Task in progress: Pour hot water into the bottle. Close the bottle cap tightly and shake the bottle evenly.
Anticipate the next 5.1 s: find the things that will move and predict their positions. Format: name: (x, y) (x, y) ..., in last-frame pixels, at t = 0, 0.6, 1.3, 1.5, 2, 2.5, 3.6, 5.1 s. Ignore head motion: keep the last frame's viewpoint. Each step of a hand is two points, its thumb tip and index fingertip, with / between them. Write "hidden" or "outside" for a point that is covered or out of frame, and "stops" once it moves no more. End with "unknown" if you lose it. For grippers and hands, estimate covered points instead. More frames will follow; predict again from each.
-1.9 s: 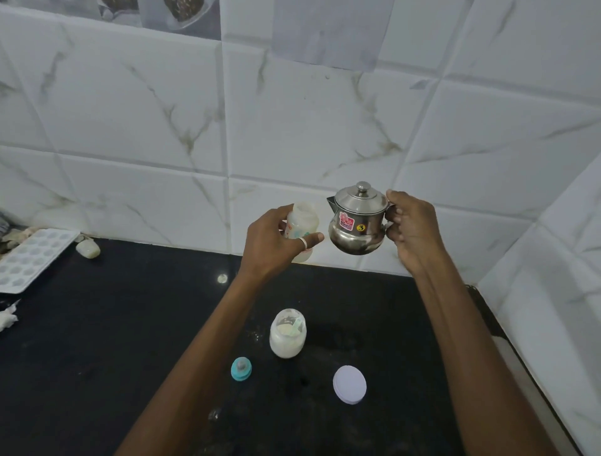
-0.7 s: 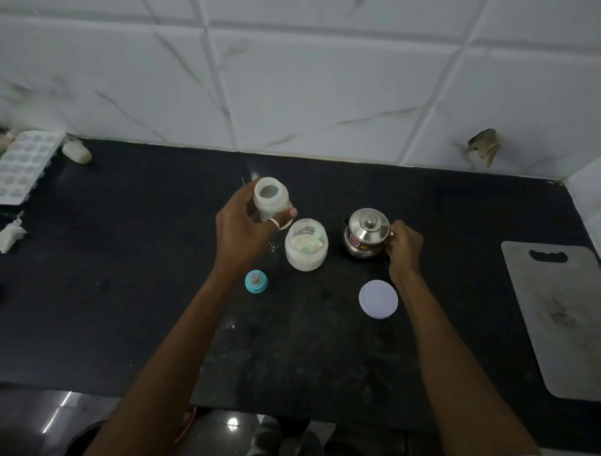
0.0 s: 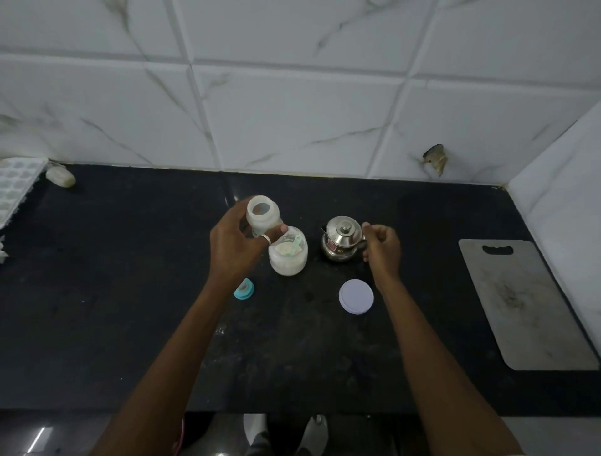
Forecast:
small steel kettle: (343, 239) (332, 245) stops
clear baby bottle: (264, 217) (193, 240) (189, 276) (188, 274) (195, 197) (216, 172) (221, 173) (256, 206)
blue bottle cap with nipple: (244, 289) (244, 289) (236, 290) (232, 279) (190, 168) (211, 143) (221, 142) (273, 175)
left hand: (284, 229)/(265, 202) (219, 247)/(194, 221) (208, 285)/(189, 263) (209, 283)/(190, 261) (224, 207)/(202, 185) (249, 180)/(220, 146) (251, 176)/(224, 139) (277, 223)/(252, 170)
right hand: (366, 224)/(370, 232) (235, 247)/(247, 227) (239, 298)/(233, 273) (236, 288)/(230, 263) (197, 185)/(175, 150) (215, 159)/(204, 126) (221, 166)/(219, 114) (251, 200)/(263, 179)

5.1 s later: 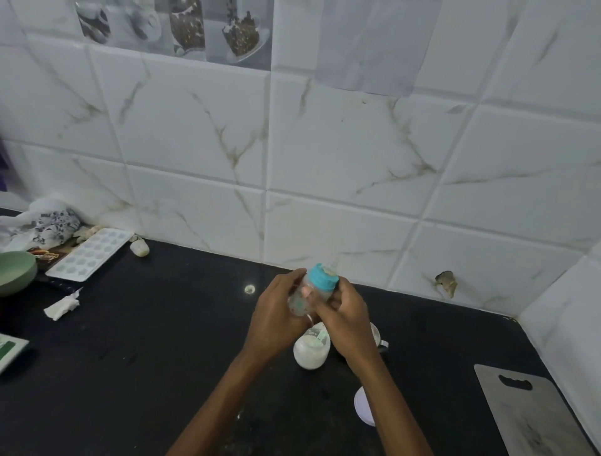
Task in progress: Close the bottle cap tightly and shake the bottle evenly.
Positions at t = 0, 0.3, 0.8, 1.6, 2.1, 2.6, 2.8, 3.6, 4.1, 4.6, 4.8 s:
clear baby bottle: (308, 296) (327, 298) (321, 285) (340, 273) (325, 268) (319, 271) (310, 275) (329, 267) (356, 250) (304, 276) (360, 248)
blue bottle cap with nipple: (323, 276) (353, 276) (349, 258) (371, 248) (359, 241) (349, 244) (342, 245) (361, 240) (386, 237) (334, 244) (401, 234)
left hand: (322, 311)/(309, 271) (295, 297)/(279, 268) (273, 266)/(261, 243) (262, 262)/(264, 265) (267, 264)/(269, 265) (270, 262)/(268, 258) (271, 262)/(269, 257) (277, 262)/(274, 256) (270, 260)/(268, 254) (279, 264)/(271, 248) (272, 261)/(261, 241)
right hand: (306, 292)/(315, 278) (338, 280)/(338, 275) (335, 261)/(336, 260) (363, 252)/(353, 247) (347, 242)/(337, 243) (344, 247)/(334, 243) (336, 250)/(325, 246) (355, 244)/(342, 239) (373, 234)/(359, 232) (324, 246)/(317, 246) (387, 231)/(372, 225)

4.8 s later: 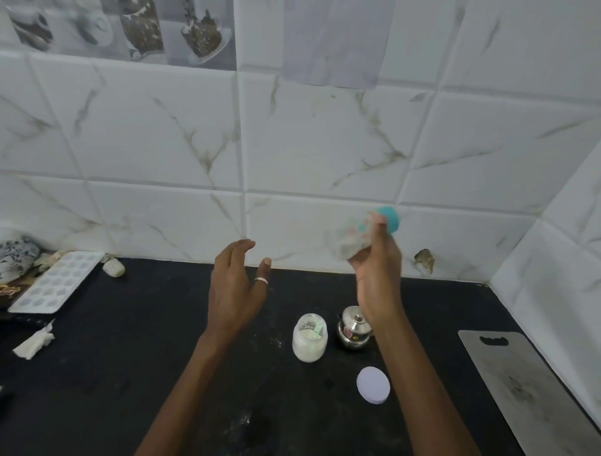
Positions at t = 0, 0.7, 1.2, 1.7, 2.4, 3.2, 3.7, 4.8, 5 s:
clear baby bottle: (351, 238) (369, 233) (311, 269) (364, 229) (363, 227) (330, 252) (323, 249) (259, 323) (259, 332)
blue bottle cap with nipple: (388, 219) (403, 214) (333, 232) (396, 213) (395, 215) (359, 222) (348, 209) (259, 308) (258, 318)
left hand: (265, 262)/(251, 243) (271, 259)/(241, 231) (275, 262)/(245, 233) (277, 260)/(248, 232) (277, 262)/(247, 233) (276, 265)/(248, 236) (279, 266)/(251, 237) (255, 338)/(255, 299) (251, 344)/(255, 310)
right hand: (375, 218)/(359, 214) (392, 212)/(374, 208) (326, 235)/(316, 238) (390, 211)/(369, 205) (388, 212)/(367, 205) (355, 224)/(338, 225) (340, 225)/(332, 214) (249, 324)/(262, 301) (250, 335)/(260, 310)

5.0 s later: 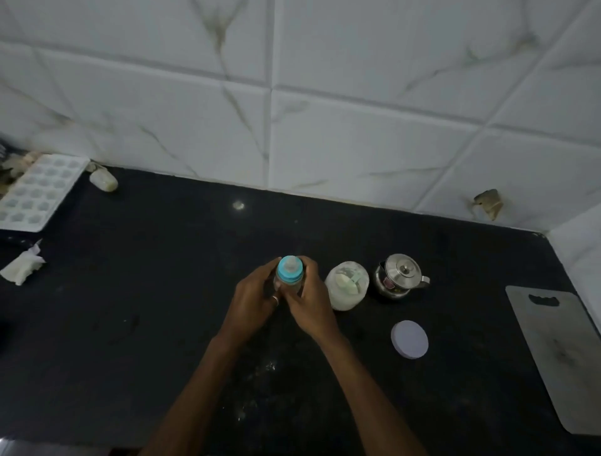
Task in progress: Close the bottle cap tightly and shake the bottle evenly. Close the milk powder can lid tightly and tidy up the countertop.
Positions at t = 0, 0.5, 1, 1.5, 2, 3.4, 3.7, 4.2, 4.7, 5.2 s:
round lavender lid: (409, 339) (409, 339) (409, 339) (409, 339) (400, 337) (347, 270) (344, 274) (348, 276) (346, 280) (346, 281)
left hand: (280, 294)/(286, 257) (275, 300)/(282, 266) (276, 314)/(261, 273) (322, 364)/(310, 322) (376, 363)/(357, 323) (358, 305)/(329, 262) (353, 300)/(341, 264) (353, 304)/(338, 265) (350, 308)/(336, 268) (350, 306)/(334, 269)
right hand: (279, 285)/(292, 258) (279, 291)/(291, 266) (282, 300)/(308, 266) (322, 331)/(338, 300) (397, 348)/(406, 324) (344, 284)/(353, 247) (342, 292)/(350, 253) (339, 291)/(365, 257) (356, 303)/(336, 263) (350, 303)/(336, 258)

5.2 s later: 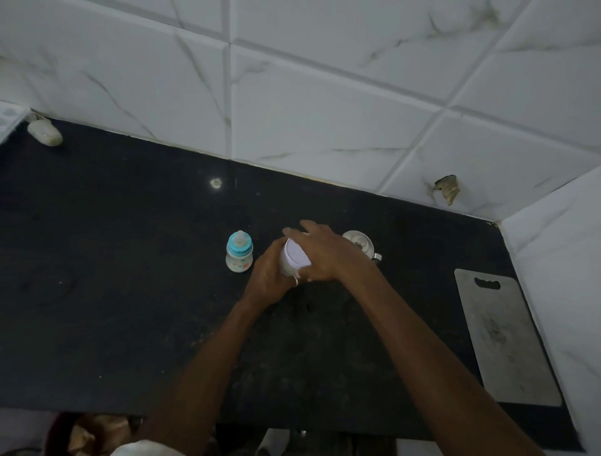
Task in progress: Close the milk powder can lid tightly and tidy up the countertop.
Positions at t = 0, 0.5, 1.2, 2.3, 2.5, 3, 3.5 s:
round lavender lid: (298, 253) (296, 245) (297, 248) (297, 236) (298, 236) (304, 236) (304, 236)
milk powder jar: (291, 262) (291, 262) (291, 261) (291, 247) (291, 249) (301, 247) (301, 247)
left hand: (301, 278)/(289, 241) (304, 278)/(292, 237) (302, 281)/(292, 242) (300, 266)/(289, 225) (300, 267)/(281, 223) (242, 287)/(225, 267) (238, 262)/(238, 233)
right hand: (298, 273)/(289, 229) (283, 251)/(307, 232) (297, 269)/(290, 231) (297, 254)/(292, 217) (296, 258)/(292, 213) (246, 263)/(252, 224) (237, 256)/(249, 238)

